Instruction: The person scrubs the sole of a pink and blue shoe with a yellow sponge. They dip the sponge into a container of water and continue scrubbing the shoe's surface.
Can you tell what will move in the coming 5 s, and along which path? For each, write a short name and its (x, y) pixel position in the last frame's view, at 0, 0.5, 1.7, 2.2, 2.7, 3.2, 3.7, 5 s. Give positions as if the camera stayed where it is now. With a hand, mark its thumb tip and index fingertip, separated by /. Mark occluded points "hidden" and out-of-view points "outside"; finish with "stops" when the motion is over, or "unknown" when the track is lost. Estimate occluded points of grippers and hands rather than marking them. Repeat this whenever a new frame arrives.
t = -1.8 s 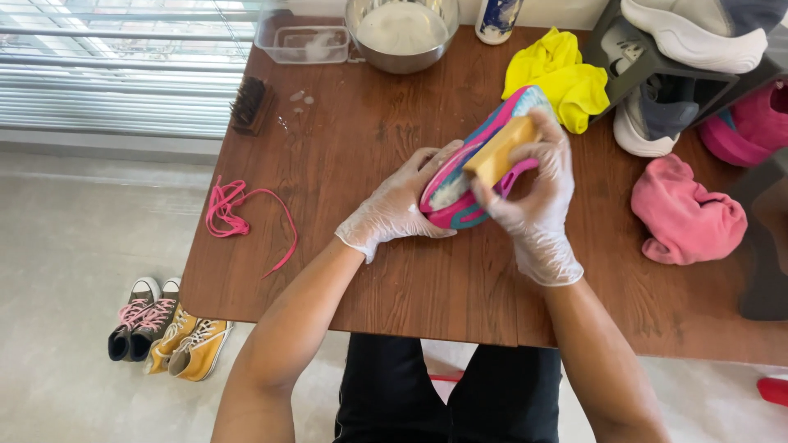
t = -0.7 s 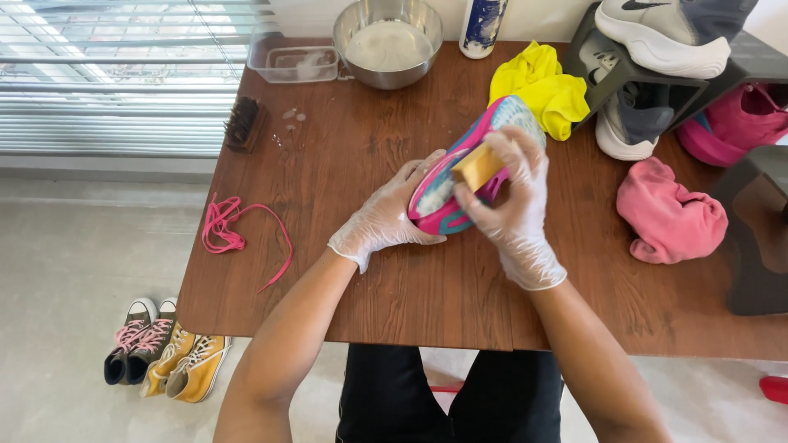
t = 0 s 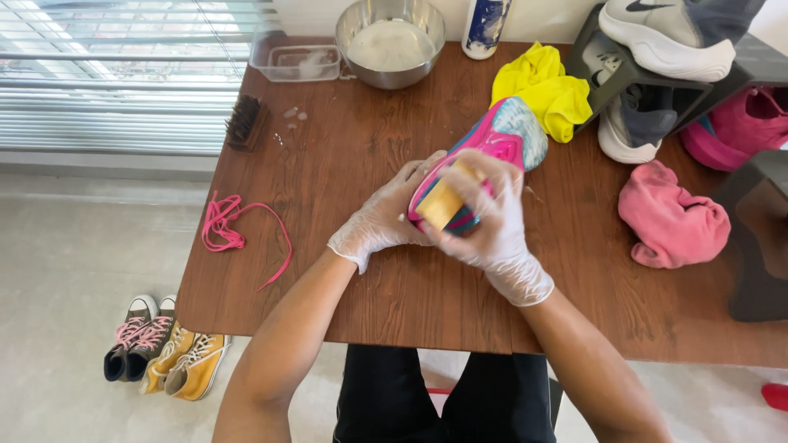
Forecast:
yellow scrub brush (sponge): (449, 196) (436, 202) (484, 169) (469, 181) (464, 183) (446, 199) (474, 171) (447, 186)
left hand: (444, 250)/(442, 153) (450, 244)/(447, 155) (446, 257)/(445, 156) (444, 254)/(443, 157) (443, 250)/(440, 150) (448, 241)/(450, 152) (442, 247)/(444, 153) (436, 222)/(437, 148)
right hand: (417, 228)/(440, 171) (409, 234)/(419, 189) (444, 192)/(474, 151) (431, 210)/(458, 166) (426, 211)/(451, 169) (411, 235)/(426, 191) (435, 191)/(462, 150) (411, 220)/(428, 174)

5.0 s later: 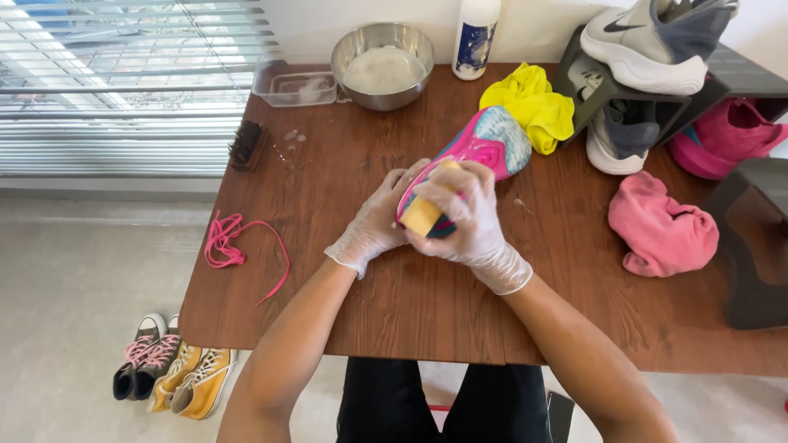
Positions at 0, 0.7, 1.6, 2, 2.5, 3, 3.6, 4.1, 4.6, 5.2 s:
pink and blue shoe: (464, 171) (458, 173) (458, 174) (460, 172) (454, 175) (444, 175) (449, 174) stops
yellow scrub brush (sponge): (432, 201) (458, 175) (439, 188) (424, 197) (476, 161) (468, 166) (457, 174) (447, 180) (434, 187) (463, 164)
left hand: (428, 236)/(426, 164) (425, 244)/(425, 167) (428, 242)/(425, 169) (432, 238)/(427, 167) (428, 240)/(422, 168) (429, 220)/(408, 177) (429, 238)/(417, 174) (426, 239)/(417, 165) stops
right hand: (399, 234)/(414, 189) (426, 196)/(448, 157) (410, 209)/(426, 165) (393, 229)/(405, 184) (447, 180)/(471, 139) (451, 197)/(461, 141) (434, 208)/(445, 154) (424, 215)/(433, 163) (413, 221)/(415, 176) (444, 187)/(453, 146)

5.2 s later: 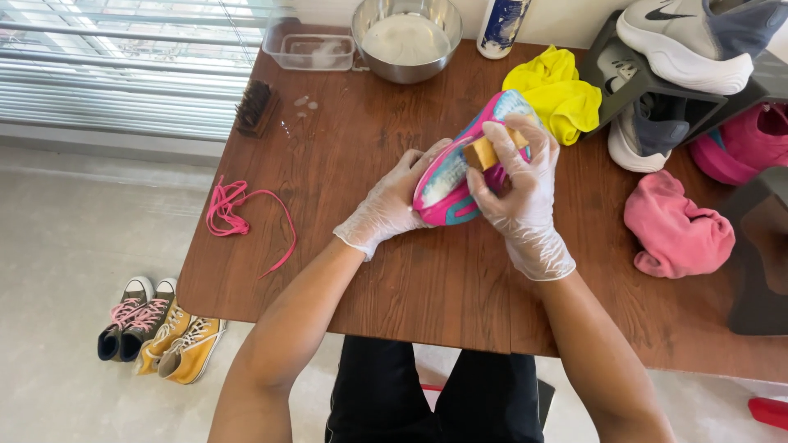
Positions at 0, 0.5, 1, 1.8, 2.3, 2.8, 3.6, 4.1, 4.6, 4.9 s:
yellow scrub brush (sponge): (494, 148) (471, 170) (461, 178) (440, 190) (427, 201) (475, 161) (452, 179) (444, 189) (435, 198) (484, 163)
left hand: (445, 228)/(445, 148) (441, 229)/(445, 158) (437, 224)/(443, 153) (444, 213)/(448, 151) (434, 225)/(439, 159) (444, 229)/(442, 168) (447, 222)/(451, 153) (447, 223)/(449, 154) (434, 228)/(440, 160) (439, 227)/(446, 150)
right hand: (469, 171)/(486, 127) (445, 201)/(459, 155) (438, 212)/(443, 171) (420, 224)/(419, 191) (404, 241)/(403, 208) (443, 194)/(463, 148) (424, 218)/(430, 176) (419, 228)/(422, 192) (412, 231)/(413, 204) (453, 204)/(470, 165)

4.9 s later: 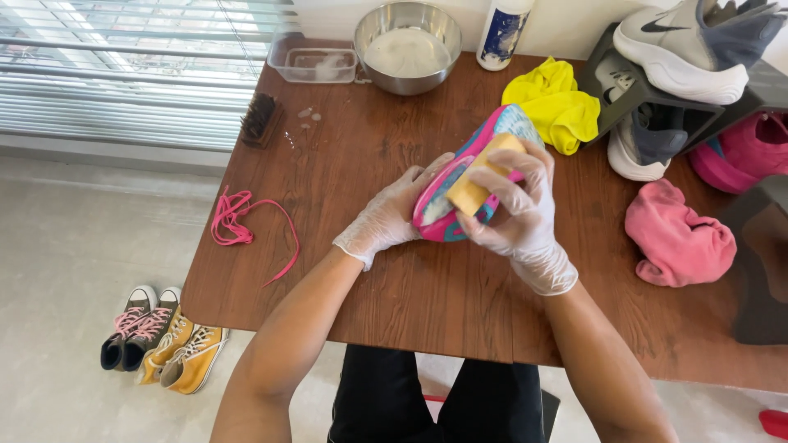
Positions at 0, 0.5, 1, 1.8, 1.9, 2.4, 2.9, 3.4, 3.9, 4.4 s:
yellow scrub brush (sponge): (485, 174) (447, 201) (436, 212) (481, 172) (494, 165) (494, 164) (487, 171) (486, 176) (474, 184) (463, 191)
right hand: (455, 213)/(471, 175) (432, 233)/(429, 205) (424, 245)/(417, 222) (453, 202)/(483, 165) (469, 183)/(502, 154) (468, 180)/(500, 148) (461, 190)/(489, 154) (458, 200)/(484, 162) (447, 210)/(471, 167) (435, 222)/(460, 178)

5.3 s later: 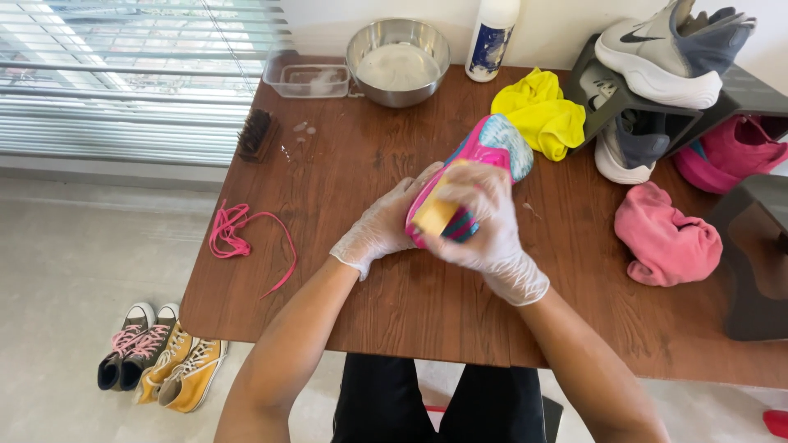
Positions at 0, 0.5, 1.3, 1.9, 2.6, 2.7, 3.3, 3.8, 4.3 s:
yellow scrub brush (sponge): (443, 201) (441, 203) (488, 164) (492, 169) (446, 216) (438, 218) (461, 185) (452, 191) (453, 190)
left hand: (439, 246)/(440, 168) (437, 249)/(440, 171) (435, 250)/(440, 169) (435, 249)/(439, 178) (426, 253)/(435, 182) (432, 246)/(435, 178) (431, 251)/(437, 186) (430, 253)/(435, 186) (436, 250)/(441, 171)
right hand: (415, 235)/(437, 193) (412, 236)/(434, 196) (464, 181)/(485, 141) (467, 190)/(480, 150) (419, 250)/(429, 206) (413, 257)/(418, 214) (435, 218)/(450, 172) (424, 225)/(438, 181) (427, 219)/(441, 177)

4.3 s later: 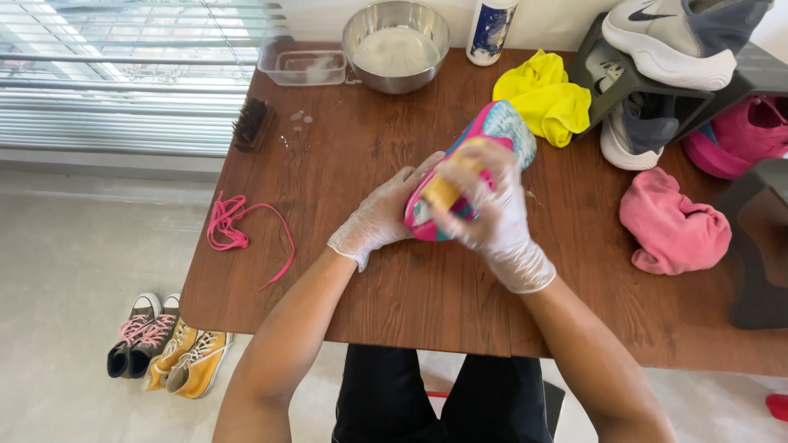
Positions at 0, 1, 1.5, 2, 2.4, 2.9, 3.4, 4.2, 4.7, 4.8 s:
pink and blue shoe: (469, 171) (469, 170) (469, 170) (468, 170) (467, 171) (464, 170) (466, 168) (459, 161) (452, 153) (453, 155)
yellow scrub brush (sponge): (453, 177) (464, 188) (485, 172) (485, 171) (479, 174) (484, 165) (472, 163) (490, 159) (491, 158) (465, 176)
left hand: (436, 239)/(442, 157) (432, 240)/(438, 163) (433, 240)/(439, 166) (434, 240)/(438, 167) (431, 241)/(436, 169) (432, 241)/(437, 166) (431, 236)/(437, 160) (425, 233)/(426, 147) (441, 186)/(427, 147) (445, 191)/(427, 149)
right hand: (426, 208)/(440, 164) (438, 214)/(449, 171) (452, 195)/(472, 154) (455, 192)/(475, 154) (453, 197)/(472, 155) (454, 188)/(476, 147) (447, 187)/(463, 143) (463, 179)/(474, 145) (460, 179)/(473, 147) (438, 197)/(446, 165)

